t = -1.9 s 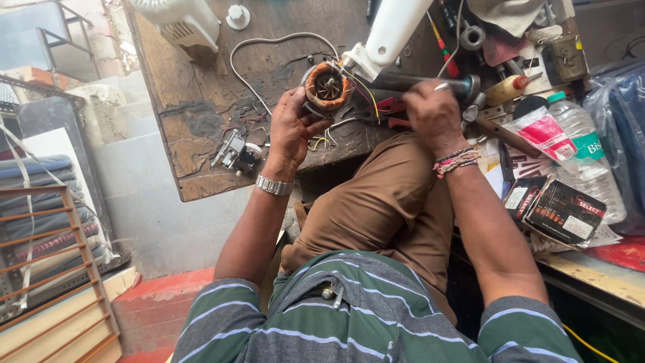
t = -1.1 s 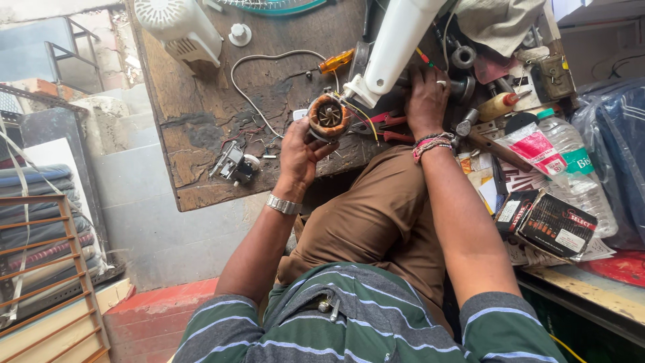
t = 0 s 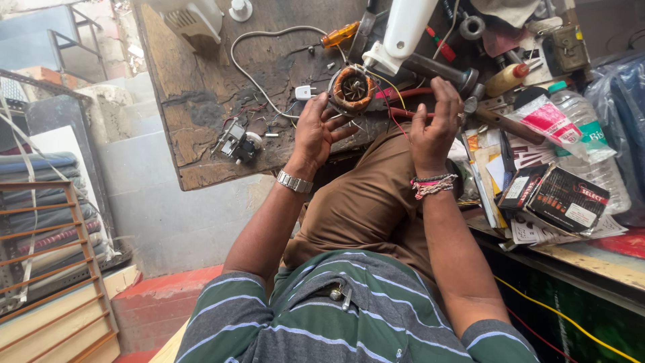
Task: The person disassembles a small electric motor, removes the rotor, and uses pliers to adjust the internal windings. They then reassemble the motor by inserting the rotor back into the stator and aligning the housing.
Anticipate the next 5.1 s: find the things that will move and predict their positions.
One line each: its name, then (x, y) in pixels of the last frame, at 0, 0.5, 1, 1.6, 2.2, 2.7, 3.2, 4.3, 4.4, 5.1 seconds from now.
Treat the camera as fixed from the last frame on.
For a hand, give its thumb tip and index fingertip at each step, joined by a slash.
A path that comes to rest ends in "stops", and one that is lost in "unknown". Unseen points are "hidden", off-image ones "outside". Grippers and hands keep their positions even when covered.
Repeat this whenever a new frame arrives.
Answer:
electric motor with copper windings: (352, 90) (360, 97) (367, 102) (351, 106) (335, 89) (314, 59) (327, 82) (348, 80) (349, 77) (350, 52)
white plastic fan stand: (403, 28) (407, 31) (409, 39) (402, 41) (391, 37) (377, 26) (389, 35) (402, 26) (403, 26) (412, 22)
left hand: (322, 94)/(332, 93) (334, 99)/(343, 98) (340, 106)/(354, 105) (327, 101)/(341, 101) (312, 82)/(323, 88) (284, 52)/(298, 59) (298, 79)/(311, 81) (323, 70)/(334, 76) (323, 70)/(335, 78) (317, 45)/(330, 55)
right hand: (424, 105)/(437, 80) (437, 101)/(442, 89) (437, 101)/(436, 94) (433, 102)/(432, 98) (427, 103)/(429, 96) (413, 104)/(416, 98) (407, 107)/(413, 92) (416, 81)/(429, 56) (419, 81)/(431, 58) (416, 75)/(412, 49)

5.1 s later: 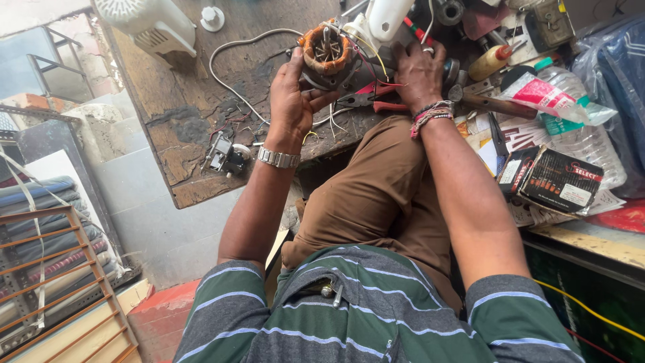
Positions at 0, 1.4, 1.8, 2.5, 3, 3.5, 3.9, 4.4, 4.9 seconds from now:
electric motor with copper windings: (328, 55) (291, 56) (290, 73) (298, 58) (303, 65) (320, 57) (322, 56) (313, 58) (323, 58)
dark flanged metal pipe: (397, 57) hidden outside (396, 4) stops
small thick metal ring: (450, 12) (450, 12) (450, 12) (440, 36) (358, 58) hidden hidden hidden hidden
white plastic fan stand: (385, 18) (356, 7) (357, 0) outside (361, 3) outside outside outside (361, 6)
left hand: (293, 53)/(308, 60) (262, 52)/(278, 53) (263, 69)/(280, 68) (264, 55)/(283, 58) (271, 59)/(284, 61) (286, 58)/(296, 71) (290, 54)/(301, 64) (283, 59)/(297, 65) (292, 59)/(302, 67)

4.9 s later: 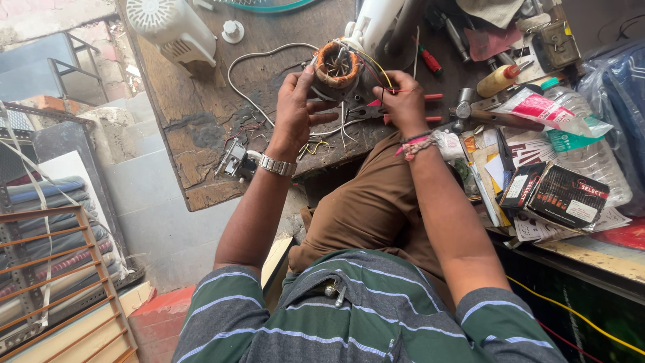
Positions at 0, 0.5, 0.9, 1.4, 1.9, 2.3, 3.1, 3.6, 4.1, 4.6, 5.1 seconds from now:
white plastic fan stand: (376, 22) (375, 24) (385, 16) (384, 13) (386, 11) (384, 14) (377, 19) (375, 24) (381, 19) (380, 19) (381, 10)
left hand: (307, 69)/(315, 76) (302, 68)/(312, 74) (304, 65)/(313, 73) (307, 67)/(314, 74) (318, 74)/(323, 82) (320, 76)/(324, 82) (310, 83)/(322, 84) (313, 88)/(324, 89) (317, 68)/(326, 77) (312, 74)/(323, 79) (310, 62)/(323, 70)
right hand: (377, 91)/(382, 81) (385, 93)/(391, 79) (352, 83)/(362, 64) (366, 61)/(372, 64) (397, 94)/(402, 82) (392, 102)/(402, 88) (407, 109)/(429, 82) (401, 105)/(411, 85) (398, 108)/(406, 89) (399, 108)/(409, 87) (365, 70)/(365, 61)

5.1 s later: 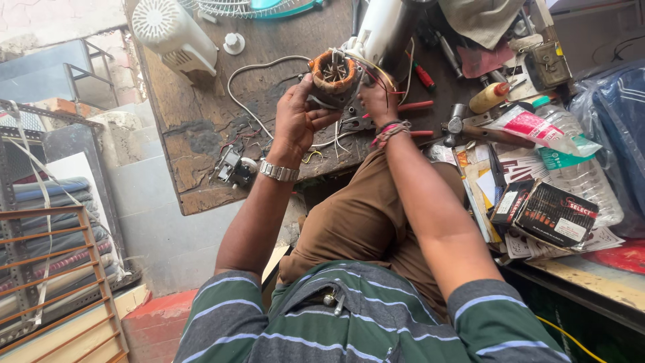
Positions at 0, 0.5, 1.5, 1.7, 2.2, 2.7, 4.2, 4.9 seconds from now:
electric motor with copper windings: (335, 77) (332, 61) (323, 66) (322, 63) (325, 73) (329, 75) (332, 86) (330, 86)
white plastic fan stand: (375, 28) (381, 22) (376, 26) (374, 25) (375, 30) (375, 33) (377, 37) (374, 43)
left hand: (305, 75)/(318, 84) (301, 56)/(315, 65) (294, 59)/(307, 64) (293, 61)/(305, 66) (295, 70)/(308, 72) (301, 74)/(313, 75) (305, 85)/(316, 88) (303, 85)/(317, 88)
right hand: (361, 84)/(361, 76) (344, 82)/(358, 50) (339, 98)/(354, 76) (335, 94)/(348, 76) (368, 83)/(371, 83) (342, 105)/(353, 85) (384, 136)/(391, 100) (398, 139)/(392, 111)

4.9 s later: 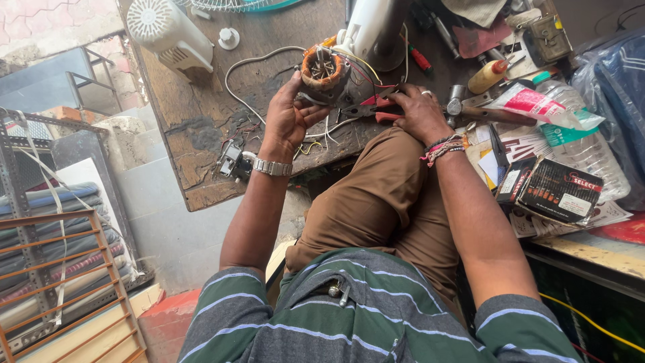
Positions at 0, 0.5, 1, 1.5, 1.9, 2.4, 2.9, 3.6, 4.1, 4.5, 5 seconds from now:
electric motor with copper windings: (322, 74) (321, 85) (316, 82) (325, 87) (320, 83) (321, 82) (314, 91) (320, 83) (324, 84) (339, 89) (330, 92)
white plastic fan stand: (365, 26) (362, 29) (360, 28) (359, 20) outside outside (369, 3) (365, 7) (362, 18) (362, 19) (365, 11)
left hand: (295, 74)/(310, 76) (292, 82)/(303, 90) (287, 86)/(302, 91) (296, 88)/(303, 90) (291, 84)/(302, 90) (292, 85)/(304, 86) (287, 91)/(302, 91) (291, 88)/(304, 85) (296, 85)/(307, 91) (304, 90)/(315, 94) (307, 101)/(309, 99)
right hand: (396, 124)/(389, 96) (398, 124)/(392, 92) (381, 119)/(388, 96) (380, 79)/(383, 70) (355, 44)/(349, 43) (360, 44)/(345, 39) (348, 67)/(346, 69) (344, 97)/(343, 93) (357, 84)/(365, 71) (361, 96)/(360, 80) (352, 110)/(352, 95)

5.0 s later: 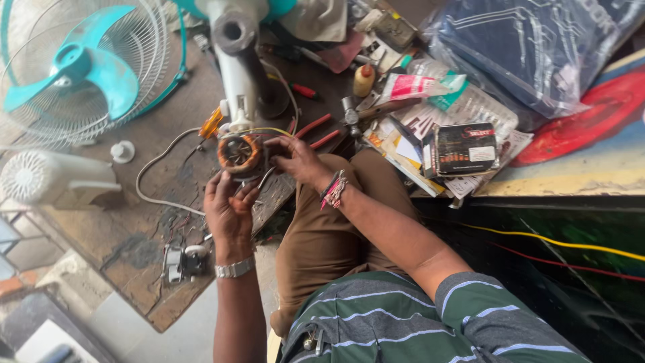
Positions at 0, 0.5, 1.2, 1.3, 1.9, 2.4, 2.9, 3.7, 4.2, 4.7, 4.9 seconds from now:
electric motor with copper windings: (241, 155) (241, 158) (250, 151) (247, 151) (246, 153) (248, 153) (247, 151) (251, 147) (241, 173) (235, 183) (235, 183)
motor end housing with black gearbox: (185, 263) (185, 263) (185, 263) (185, 263) (182, 251) (191, 174) (197, 177) (207, 166) (188, 156) (132, 186) (146, 203)
white plastic fan stand: (236, 77) (237, 80) (237, 94) (236, 95) (235, 99) (235, 101) (234, 101) (232, 91) (232, 106) (228, 116) (228, 116)
left hand: (222, 175)/(224, 170) (224, 178)/(228, 172) (188, 270)/(150, 243) (195, 297)/(174, 247) (175, 256)/(175, 239) (213, 182)/(173, 169) (227, 182)/(168, 179) (242, 174)/(172, 167) (207, 168)/(180, 158) (163, 188)/(115, 193) (175, 202)/(113, 213)
right hand: (270, 160)/(263, 147) (258, 186)/(256, 134) (259, 180)/(255, 133) (259, 179)/(255, 133) (258, 182)/(252, 135) (259, 181)/(253, 135) (258, 181)/(252, 133) (259, 179)/(256, 130) (262, 160)/(263, 154) (264, 157)/(263, 150) (258, 167)/(255, 156)

